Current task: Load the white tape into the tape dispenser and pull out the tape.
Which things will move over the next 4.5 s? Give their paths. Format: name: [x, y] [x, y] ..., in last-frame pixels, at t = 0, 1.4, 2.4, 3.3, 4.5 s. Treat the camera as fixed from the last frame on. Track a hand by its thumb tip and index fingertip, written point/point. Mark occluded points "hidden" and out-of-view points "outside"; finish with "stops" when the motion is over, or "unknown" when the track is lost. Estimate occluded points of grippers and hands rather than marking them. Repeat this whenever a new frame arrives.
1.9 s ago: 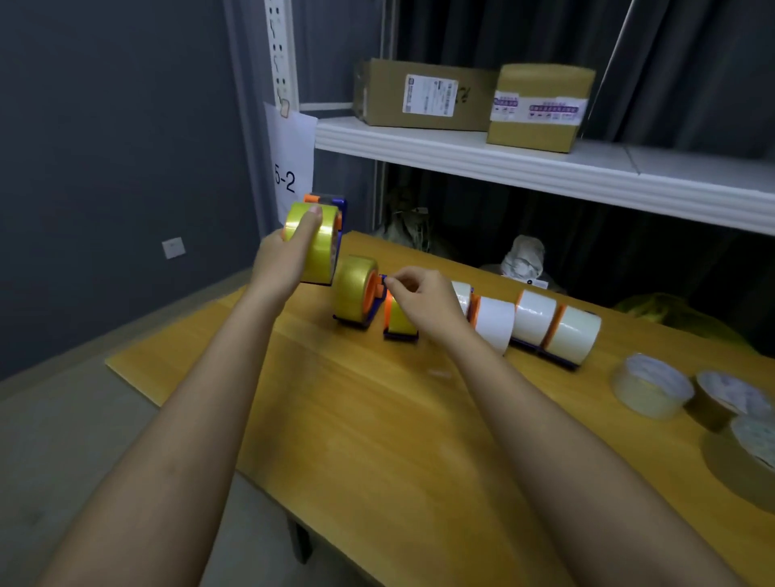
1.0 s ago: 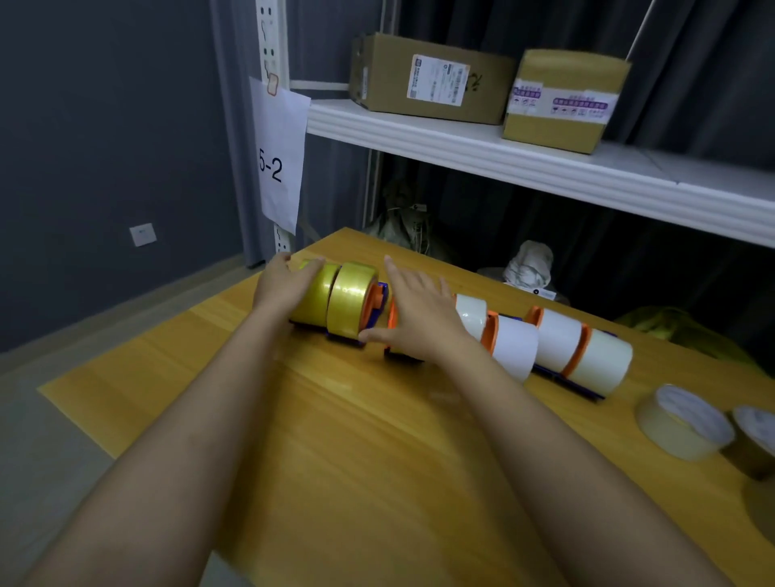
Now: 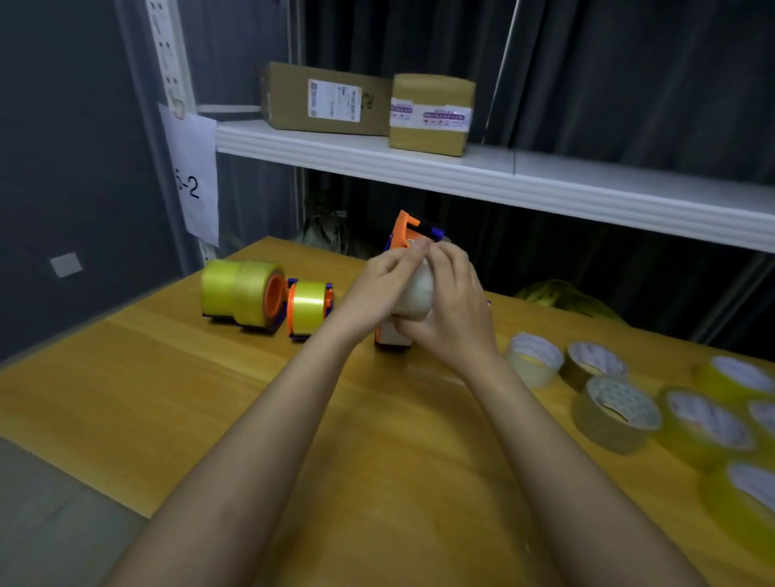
orange and blue tape dispenser: [408, 276] [475, 413] [486, 419] [487, 418] [495, 419]
white tape roll: [415, 290] [463, 388] [476, 391] [480, 392] [489, 394]
left hand: [423, 239]/[433, 262] [462, 363]/[467, 357] [483, 387]/[482, 348] [480, 385]/[466, 343] [472, 387]/[478, 350]
right hand: [393, 311]/[422, 242] [473, 409]/[483, 359] [492, 415]/[499, 373] [499, 408]/[509, 363] [501, 415]/[517, 375]

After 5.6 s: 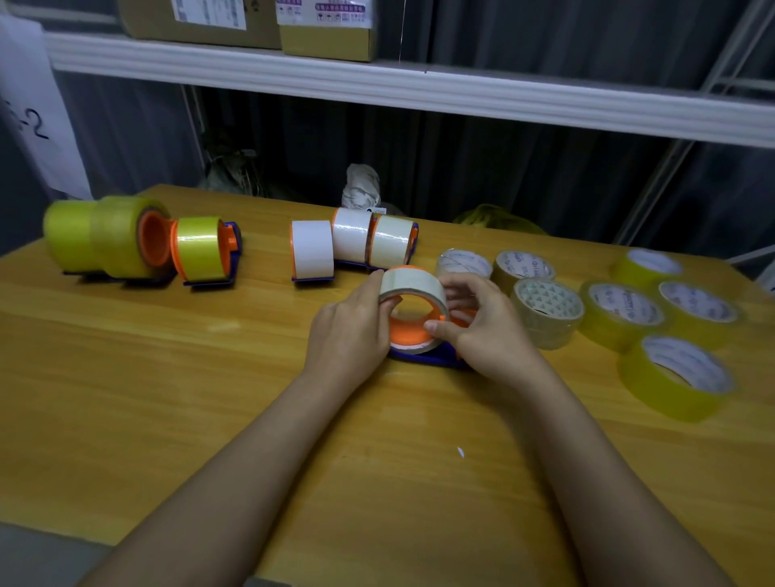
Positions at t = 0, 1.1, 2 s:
orange and blue tape dispenser: [420, 333] [430, 326] [418, 274]
white tape roll: [413, 309] [414, 325] [414, 304]
left hand: [392, 297]/[387, 268] [372, 248]/[392, 280] [386, 259]/[419, 281]
right hand: [424, 321]/[436, 276] [455, 308]/[433, 261] [392, 312]/[422, 257]

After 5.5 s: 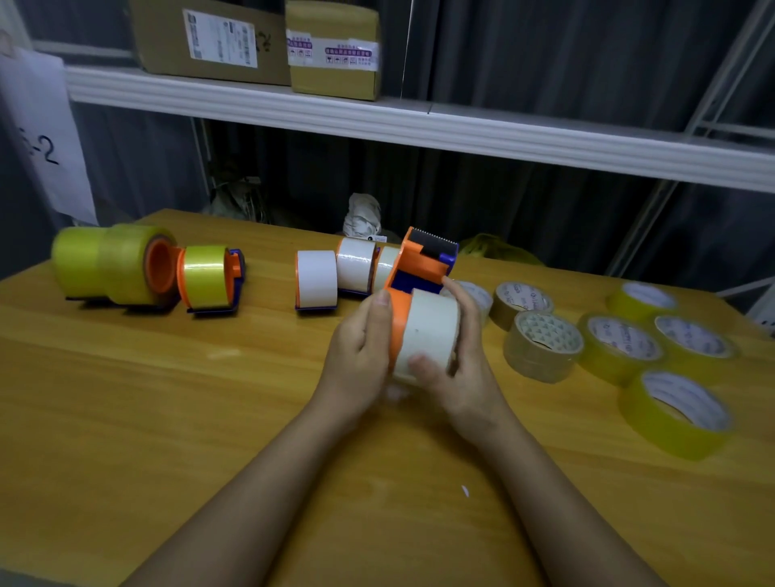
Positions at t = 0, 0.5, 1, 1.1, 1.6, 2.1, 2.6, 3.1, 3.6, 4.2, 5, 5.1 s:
orange and blue tape dispenser: [413, 297] [409, 291] [404, 285] [389, 273] [392, 291] [425, 271] [429, 277] [446, 268] [475, 263] [500, 255] [457, 273] [444, 279]
white tape roll: [430, 334] [438, 335] [446, 335] [461, 334] [443, 332] [467, 357] [465, 330] [473, 313] [496, 322] stops
yellowish-brown tape roll: [620, 349] [620, 349] [620, 349] [620, 349] [620, 349] [620, 349] [620, 349] [620, 349] [617, 339] [623, 337] [531, 276] [502, 286]

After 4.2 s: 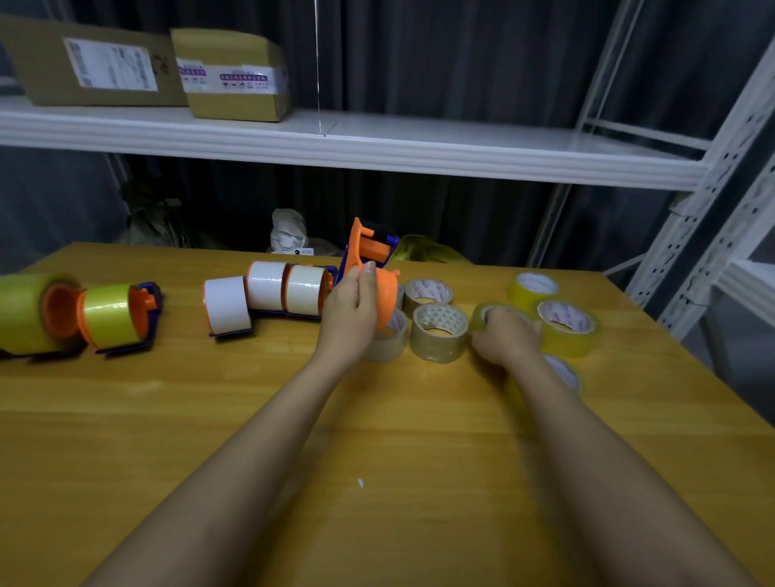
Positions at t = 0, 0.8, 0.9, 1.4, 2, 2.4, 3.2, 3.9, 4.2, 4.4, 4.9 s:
orange and blue tape dispenser: [374, 274] [329, 297] [318, 304] [300, 323] [306, 343] [304, 345] [302, 346] [303, 344] [299, 326] [307, 338] [296, 335]
yellowish-brown tape roll: [501, 327] [385, 295] [362, 306] [332, 333] [334, 353] [324, 363] stops
left hand: [368, 262]/[380, 285] [304, 267]/[335, 294] [290, 274]/[323, 296] [281, 297]/[308, 317] [285, 315]/[313, 329] [277, 318]/[307, 342] [285, 321]/[306, 343] [286, 323]/[316, 335] [297, 332]/[325, 340] [297, 325]/[328, 334] [283, 329]/[327, 322]
right hand: [475, 325]/[485, 332] [393, 271]/[385, 285] [370, 279]/[356, 291] [341, 320]/[331, 301] [332, 348]/[347, 331] [318, 342]/[336, 300] [327, 343]/[339, 309] [326, 347]/[335, 311] [318, 330]/[332, 315] [323, 343]/[337, 309] [322, 337]/[327, 309]

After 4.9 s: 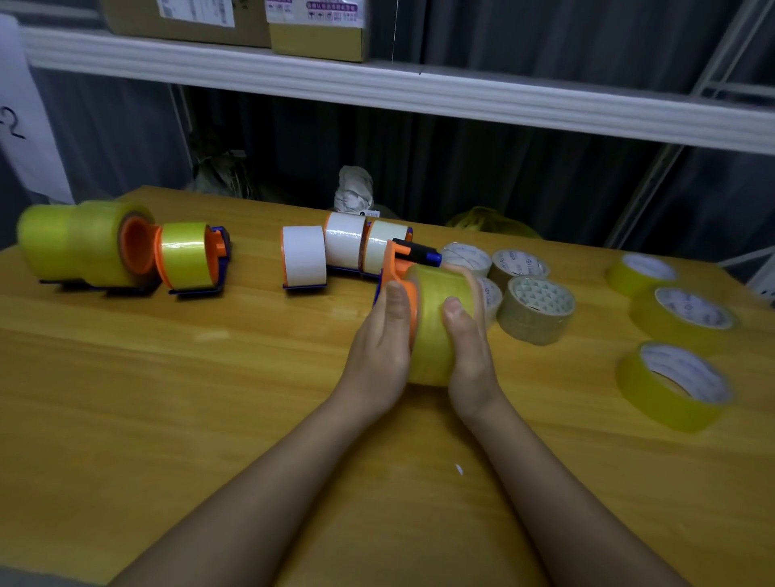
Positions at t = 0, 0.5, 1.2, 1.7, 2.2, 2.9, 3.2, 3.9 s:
orange and blue tape dispenser: [404, 288] [421, 278] [445, 284] [438, 296] [430, 308] [431, 346] [432, 345] [424, 351]
yellowish-brown tape roll: [438, 326] [444, 318] [454, 318] [446, 331] [436, 345] [430, 318] [422, 307] [413, 305]
left hand: [407, 275]/[429, 280] [408, 273]/[439, 280] [469, 358]/[443, 261] unknown
right hand: [438, 293]/[431, 266] [452, 295]/[452, 263] [535, 271]/[486, 249] unknown

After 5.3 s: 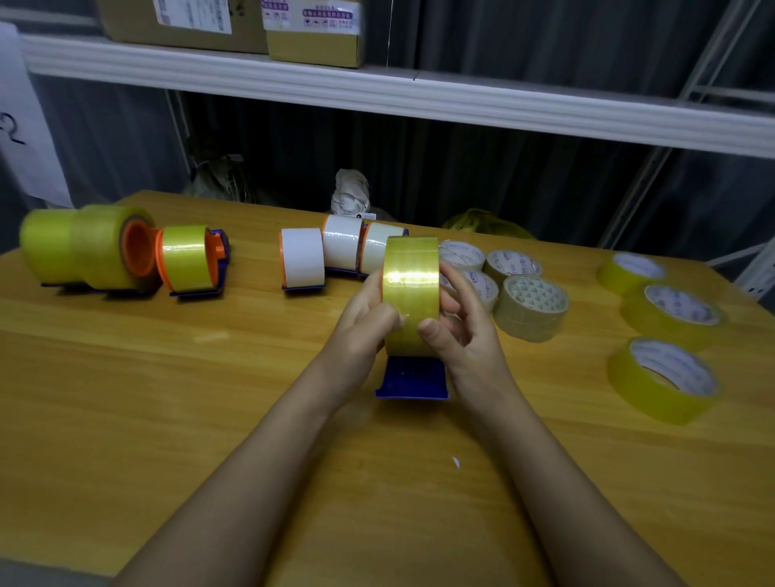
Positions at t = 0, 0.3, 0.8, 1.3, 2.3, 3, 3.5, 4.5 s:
orange and blue tape dispenser: [412, 339] [412, 336] [414, 336] [415, 336] [414, 346] [420, 339] [417, 339] [406, 324]
left hand: [415, 316]/[433, 272] [401, 305]/[427, 275] [399, 304]/[422, 274] [397, 307]/[422, 270] [361, 245]/[411, 272] [397, 283]/[385, 252] [399, 289]/[386, 255] [373, 290]/[364, 263]
right hand: [417, 318]/[431, 256] [419, 316]/[432, 255] [420, 317]/[433, 256] [422, 317]/[432, 256] [440, 305]/[452, 254] [446, 324]/[462, 258] [433, 322]/[447, 271] [427, 305]/[445, 252]

